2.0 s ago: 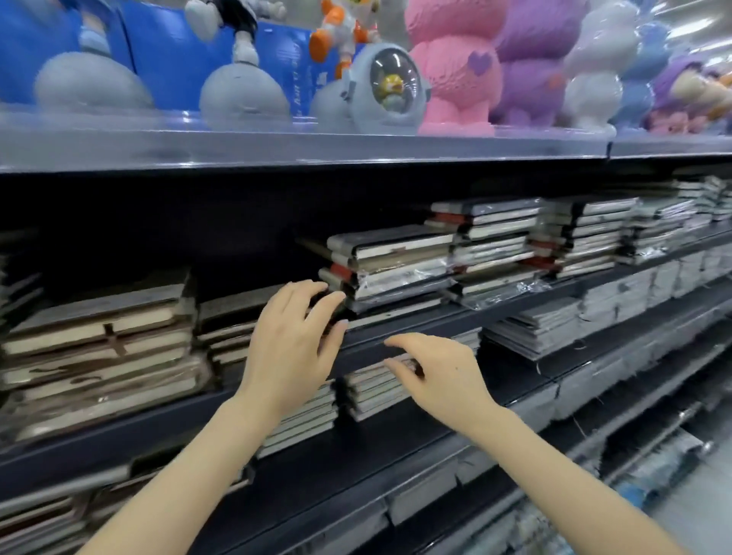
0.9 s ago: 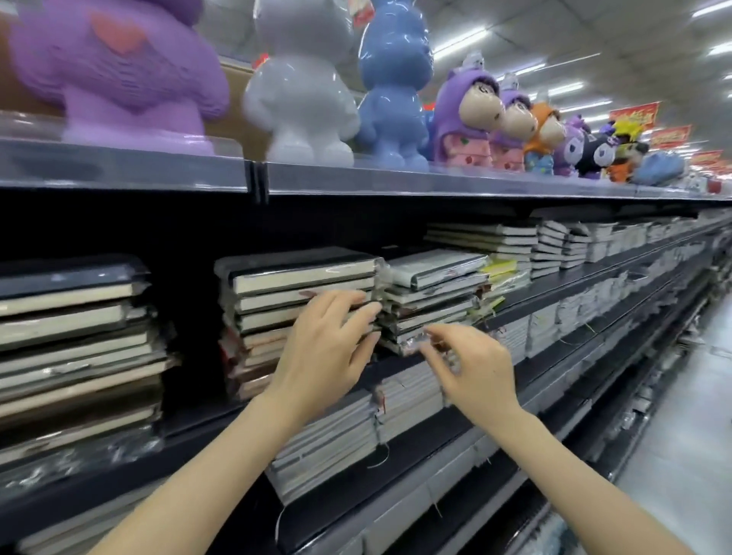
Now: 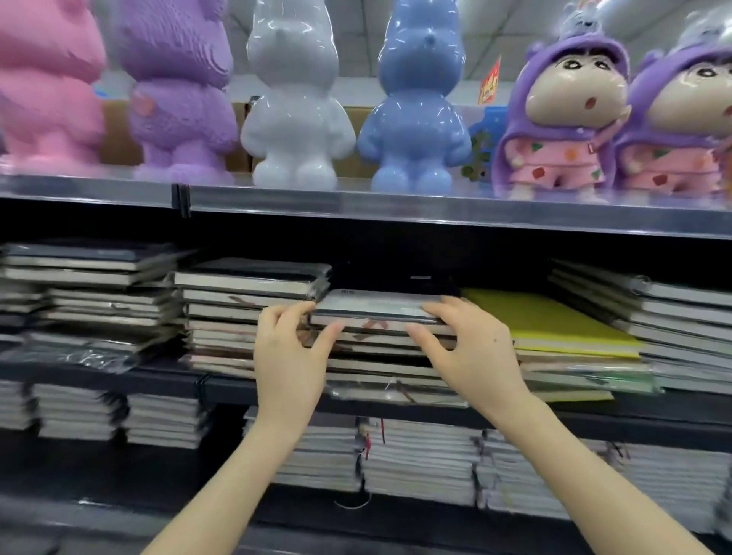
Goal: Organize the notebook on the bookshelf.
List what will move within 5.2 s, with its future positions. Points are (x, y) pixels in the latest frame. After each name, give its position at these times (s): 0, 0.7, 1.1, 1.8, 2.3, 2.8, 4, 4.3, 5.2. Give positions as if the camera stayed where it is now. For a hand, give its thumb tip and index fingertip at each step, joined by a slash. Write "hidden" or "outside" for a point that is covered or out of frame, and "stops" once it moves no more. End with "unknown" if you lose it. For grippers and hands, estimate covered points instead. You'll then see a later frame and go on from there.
yellow-topped notebook stack: (555, 343) (555, 343) (567, 350) (570, 347) (581, 349) (555, 347) (553, 349) (549, 348) (540, 348)
pale gray-topped wrapped notebook stack: (383, 343) (399, 343) (379, 342) stops
left hand: (339, 318)/(317, 298) (369, 326)/(347, 295) (547, 380)/(529, 342) (547, 352)/(519, 338) (572, 359)/(531, 322) (550, 370)/(498, 319) (528, 394)/(484, 342) (543, 389)/(483, 340) (549, 373)/(470, 325)
right hand: (410, 324)/(423, 308) (476, 347)/(477, 318) (580, 369)/(576, 346) (595, 366)/(586, 347) (623, 391)/(610, 330) (593, 371)/(593, 326) (594, 389)/(601, 332) (589, 390)/(592, 328) (580, 362)/(579, 322)

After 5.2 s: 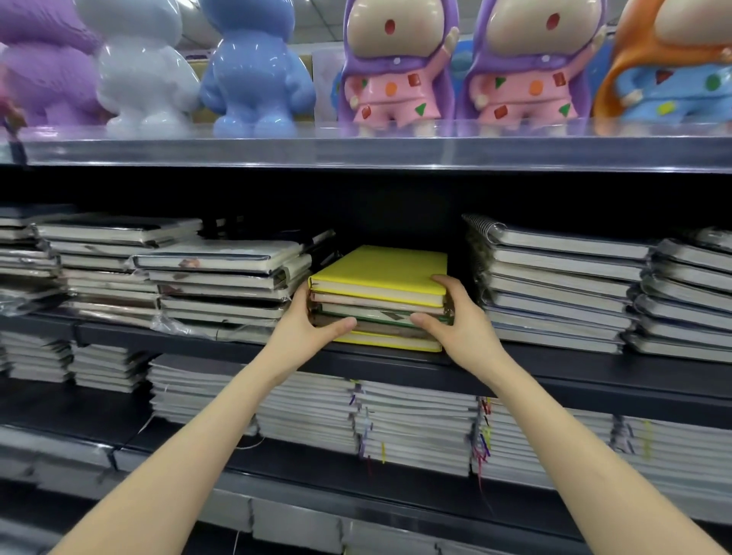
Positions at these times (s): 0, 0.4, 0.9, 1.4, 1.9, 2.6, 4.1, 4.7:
yellow-topped notebook stack: (381, 298) (383, 297) (383, 297) (382, 296) (378, 296) (384, 296) (420, 300) (420, 300)
left hand: (360, 318)/(322, 275) (356, 296)/(324, 277) (361, 318)/(325, 265) (362, 318)/(324, 271) (360, 319)/(304, 264) (354, 317)/(313, 267) (223, 312)/(194, 250) (216, 295)/(200, 247)
right hand: (411, 310)/(430, 272) (422, 302)/(429, 270) (418, 303)/(419, 278) (416, 310)/(421, 269) (448, 328)/(458, 268) (436, 312)/(444, 278) (223, 311)/(258, 247) (237, 294)/(267, 245)

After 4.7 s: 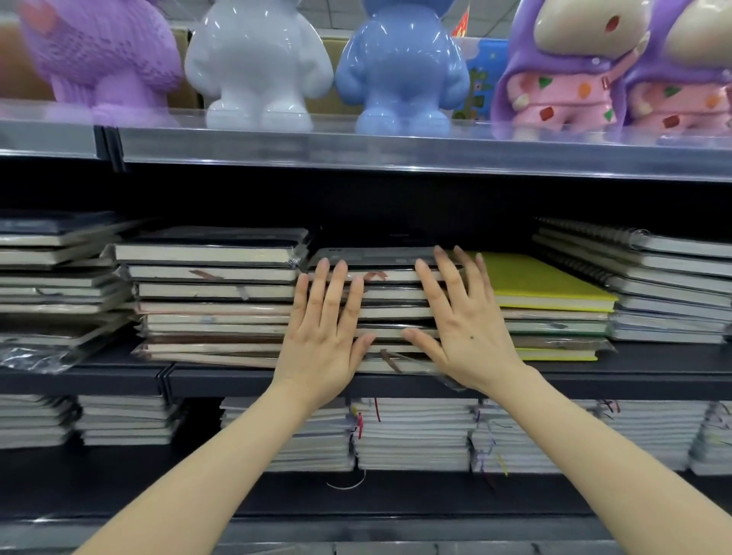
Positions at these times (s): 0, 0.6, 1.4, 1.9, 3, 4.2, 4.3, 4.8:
pale gray-topped wrapped notebook stack: (383, 311) (384, 308) (380, 308) (377, 308) (412, 309) stops
left hand: (373, 323)/(358, 267) (385, 312)/(374, 262) (373, 352)/(370, 281) (360, 360)/(351, 288) (154, 259)/(148, 229) (12, 302)/(3, 276) outside outside
right hand: (398, 320)/(419, 261) (394, 320)/(415, 266) (407, 358)/(416, 282) (396, 340)/(409, 276) (259, 259)/(265, 237) (177, 286)/(189, 262) (113, 296)/(126, 265) (16, 260)/(31, 207)

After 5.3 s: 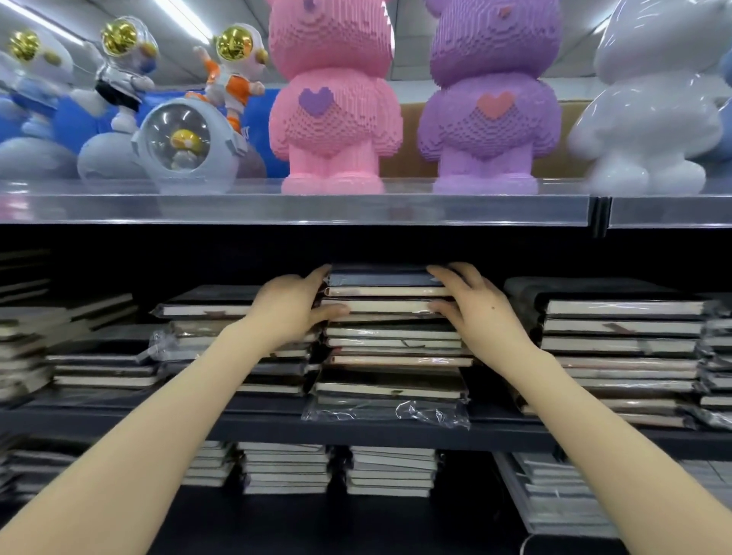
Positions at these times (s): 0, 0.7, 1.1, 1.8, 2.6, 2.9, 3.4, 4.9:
left hand: (347, 301)/(329, 252) (362, 322)/(335, 253) (373, 329)/(335, 258) (359, 309)/(326, 276) (340, 312)/(315, 276) (355, 332)/(318, 258) (367, 356)/(345, 272) (344, 315)/(313, 256)
right hand: (430, 303)/(431, 267) (425, 314)/(470, 256) (420, 325)/(473, 266) (423, 317)/(475, 266) (438, 313)/(457, 267) (437, 326)/(478, 270) (436, 364)/(446, 323) (422, 316)/(454, 261)

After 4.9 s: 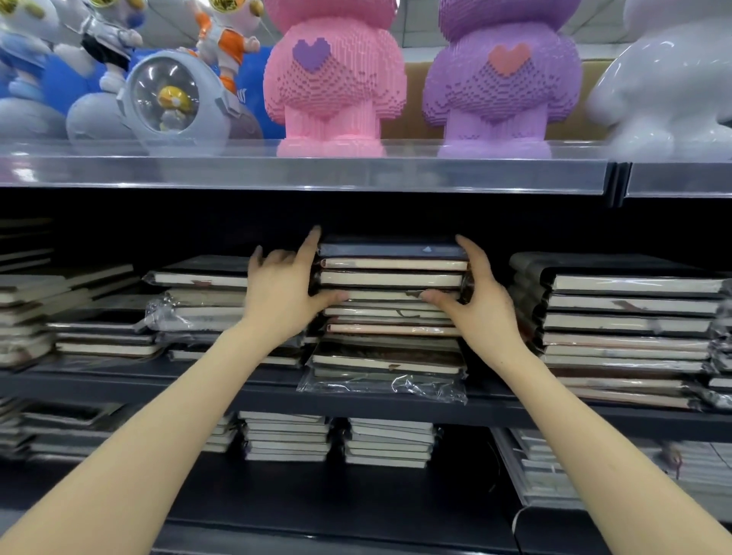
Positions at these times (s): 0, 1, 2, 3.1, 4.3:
left hand: (342, 288)/(311, 227) (347, 339)/(335, 324) (370, 346)/(391, 254) (370, 344)/(379, 254) (363, 336)/(362, 245)
right hand: (422, 290)/(458, 234) (447, 325)/(469, 306) (433, 326)/(445, 313) (439, 341)/(461, 340) (447, 328)/(456, 321)

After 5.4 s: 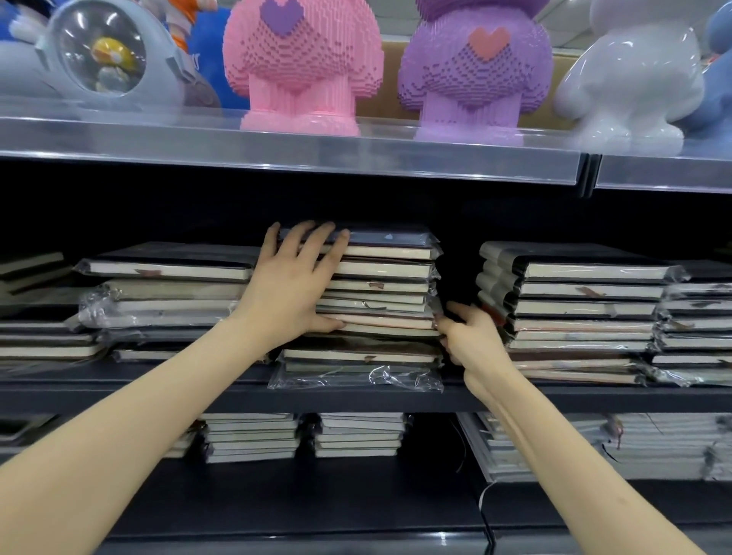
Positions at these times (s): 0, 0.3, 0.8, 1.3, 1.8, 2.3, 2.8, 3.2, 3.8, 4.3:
left hand: (333, 330)/(331, 237) (335, 333)/(332, 240) (323, 341)/(287, 286) (319, 349)/(285, 320) (323, 346)/(299, 328) (310, 330)/(301, 325) (308, 324)/(293, 319) (306, 320)/(287, 317) (325, 351)/(287, 333) (326, 328)/(275, 294)
right hand: (434, 314)/(441, 298) (440, 327)/(443, 310) (449, 319)/(440, 321) (446, 325)/(447, 334) (438, 320)/(438, 337) (440, 310)/(424, 334) (419, 327)/(427, 302) (416, 323)/(428, 314) (410, 339)/(432, 315) (400, 324)/(408, 299)

